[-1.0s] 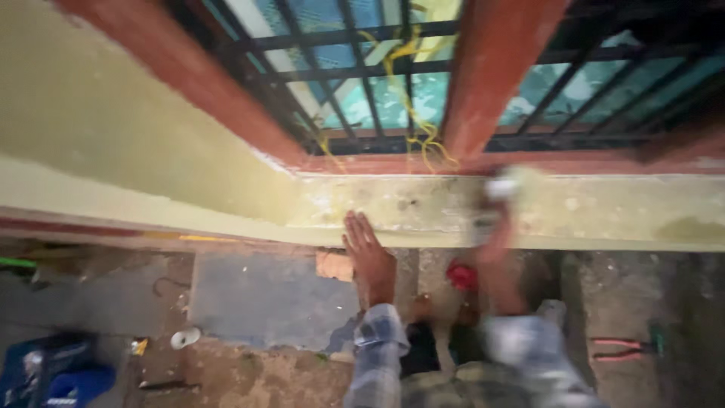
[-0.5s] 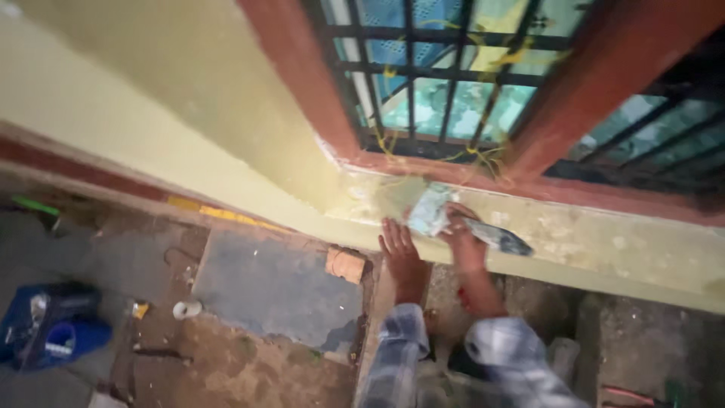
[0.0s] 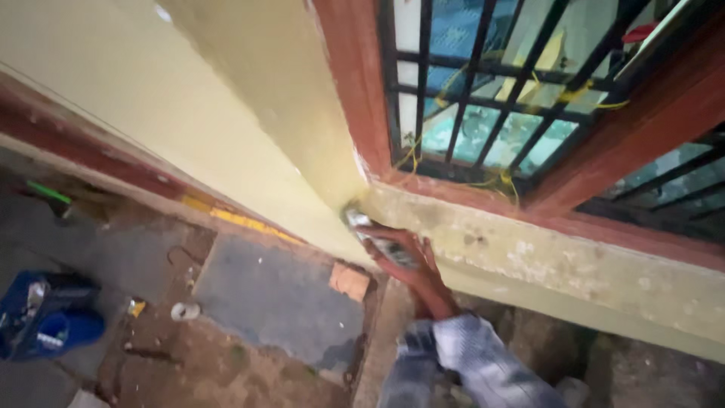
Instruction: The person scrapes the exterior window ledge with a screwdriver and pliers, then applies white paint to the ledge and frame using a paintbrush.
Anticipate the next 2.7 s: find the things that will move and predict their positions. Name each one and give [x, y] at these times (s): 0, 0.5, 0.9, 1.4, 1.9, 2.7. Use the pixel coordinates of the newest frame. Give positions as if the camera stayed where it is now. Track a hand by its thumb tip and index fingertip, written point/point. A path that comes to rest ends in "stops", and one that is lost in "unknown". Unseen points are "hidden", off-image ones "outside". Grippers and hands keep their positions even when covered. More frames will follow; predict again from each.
wide paintbrush: [372, 232] [382, 221] [429, 233] [408, 226] [431, 232] [649, 347]
left hand: [446, 292]/[429, 257] [452, 296]/[433, 258] [456, 301]/[433, 256] [455, 302]/[432, 257] [453, 302]/[427, 255] [465, 305]/[435, 249]
right hand: [369, 258]/[365, 237] [389, 233]/[379, 226] [432, 224]/[428, 221] [409, 230]/[408, 224] [435, 231]/[432, 222] [673, 372]/[660, 366]

